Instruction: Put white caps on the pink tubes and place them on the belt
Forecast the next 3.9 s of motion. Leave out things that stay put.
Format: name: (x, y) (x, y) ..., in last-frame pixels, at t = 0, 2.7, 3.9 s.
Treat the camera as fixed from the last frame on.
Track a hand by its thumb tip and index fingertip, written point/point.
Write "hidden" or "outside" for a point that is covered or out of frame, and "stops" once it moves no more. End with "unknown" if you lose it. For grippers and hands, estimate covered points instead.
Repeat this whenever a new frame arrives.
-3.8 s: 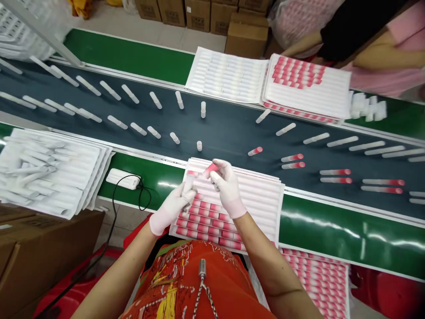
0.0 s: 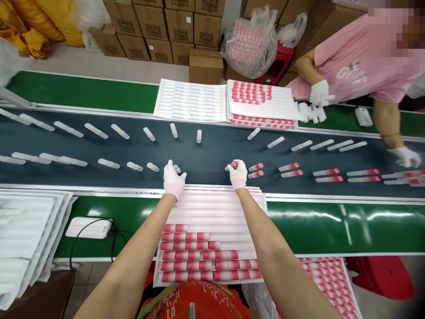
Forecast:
white tube: (232, 167) (273, 170) (273, 170)
pink gradient cap: (235, 164) (281, 167) (281, 167)
white tube: (176, 168) (273, 177) (273, 177)
white tube: (153, 167) (193, 171) (194, 199)
left hand: (185, 173)/(175, 161) (187, 174)/(189, 169) (190, 207)/(193, 200)
right hand: (230, 164)/(234, 159) (183, 227)/(180, 228) (212, 189)/(210, 175)

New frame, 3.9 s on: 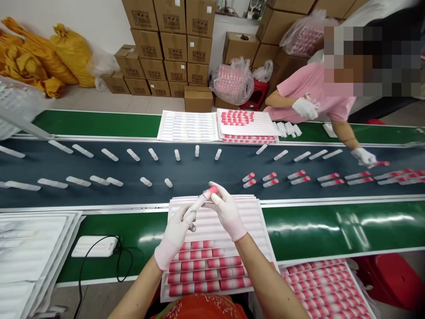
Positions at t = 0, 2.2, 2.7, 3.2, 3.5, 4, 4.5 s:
white tube: (198, 203) (226, 173) (251, 175) stops
pink gradient cap: (211, 192) (228, 173) (234, 173) stops
white tube: (169, 183) (169, 183) (186, 182) (189, 189) (195, 207) (218, 207) (222, 212)
pink gradient cap: hidden hidden hidden hidden (211, 247) (245, 199) (254, 199)
right hand: (212, 192)/(210, 183) (223, 176)/(224, 176) (216, 209)/(215, 202) (208, 250)/(200, 245) (209, 255)/(206, 250) (229, 202)/(223, 196) (226, 212)/(222, 196)

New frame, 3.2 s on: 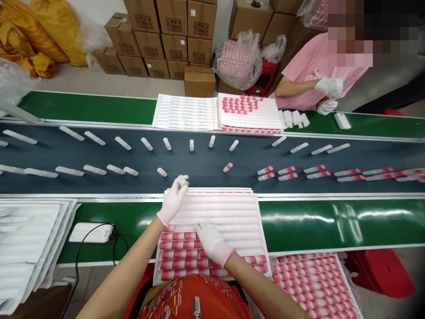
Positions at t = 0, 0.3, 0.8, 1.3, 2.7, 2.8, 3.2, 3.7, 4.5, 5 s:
white tube: (181, 183) (184, 203) (206, 205) (206, 214) (233, 196) (227, 190) (238, 185) (250, 179) stops
pink gradient cap: hidden (198, 245) (226, 216) (233, 229) (260, 189) (239, 184) (248, 180) (256, 176) stops
white tube: (162, 172) (162, 172) (162, 172) (162, 172) (162, 172) (162, 172) (188, 172) (169, 183) (197, 222) (201, 202)
pink gradient cap: hidden hidden hidden hidden hidden hidden hidden (189, 232) hidden (209, 197)
left hand: (185, 184)/(186, 178) (191, 206)/(191, 199) (202, 211)/(206, 204) (209, 220)/(210, 215) unknown
right hand: (201, 240)/(193, 235) (202, 245)/(199, 241) (220, 199)/(216, 192) (216, 209)/(213, 192) (211, 201)/(209, 201) (223, 189)/(222, 187) unknown

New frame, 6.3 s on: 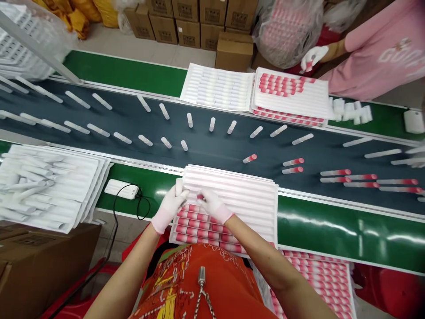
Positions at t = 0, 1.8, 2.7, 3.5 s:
white tube: (179, 187) (288, 173) stops
pink gradient cap: (199, 196) (298, 171) stops
white tube: (185, 145) (171, 155) (206, 192) (234, 156)
pink gradient cap: hidden (181, 206) (216, 186) (237, 154)
white tube: (166, 143) (166, 143) (166, 143) (188, 143)
left hand: (190, 191)/(184, 192) (177, 155)/(177, 150) (216, 196)/(215, 203) (193, 149)/(192, 146)
right hand: (198, 196)/(197, 195) (182, 214)/(178, 212) (214, 192)/(211, 182) (230, 158)/(236, 150)

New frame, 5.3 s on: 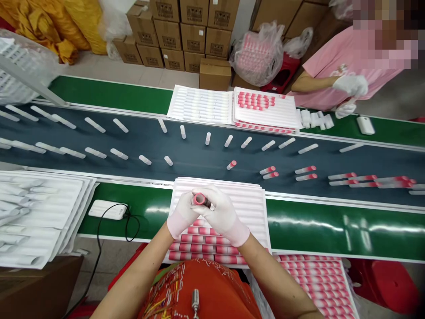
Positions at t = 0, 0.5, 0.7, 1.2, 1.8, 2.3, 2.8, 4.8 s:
white tube: (197, 201) (234, 171) (237, 176) stops
pink gradient cap: (201, 198) (237, 168) (242, 173) stops
white tube: (169, 160) (171, 161) (173, 160) (175, 192) (138, 213) (169, 202) (143, 213) (225, 161)
pink gradient cap: hidden hidden hidden hidden hidden hidden (173, 222) (228, 159)
left hand: (205, 201)/(204, 205) (178, 162)/(168, 155) (177, 160)/(175, 159) (183, 194)/(183, 191) (148, 210)/(149, 207) (176, 206)/(179, 202) (151, 215)/(153, 209) unknown
right hand: (194, 204)/(191, 197) (235, 171)/(236, 170) (228, 185)/(230, 178) (203, 206)/(200, 208) (179, 233)/(175, 235) (187, 219)/(181, 214) (175, 222)/(169, 222) unknown

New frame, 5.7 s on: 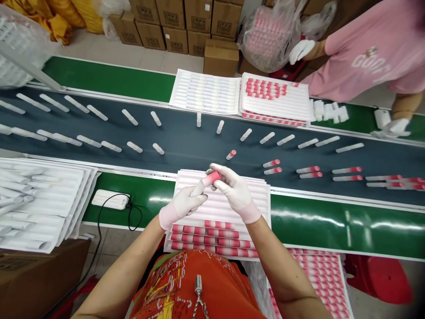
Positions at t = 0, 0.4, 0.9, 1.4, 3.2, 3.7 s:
white tube: (199, 188) (202, 189) (239, 163) (244, 165) stops
pink gradient cap: (212, 178) (207, 187) (242, 161) (251, 163) stops
white tube: (158, 149) (158, 149) (167, 147) (185, 149) (207, 174) (224, 152)
pink gradient cap: hidden hidden hidden hidden (207, 176) (227, 152)
left hand: (209, 198)/(202, 201) (212, 195)/(207, 200) (176, 154)/(159, 145) (183, 155)/(181, 152) (211, 187)/(209, 184) (168, 155)/(160, 146)
right hand: (214, 180)/(209, 166) (204, 192)/(199, 182) (238, 160)/(240, 158) (180, 232)/(175, 226) (201, 182)/(201, 175) (222, 152)/(225, 148)

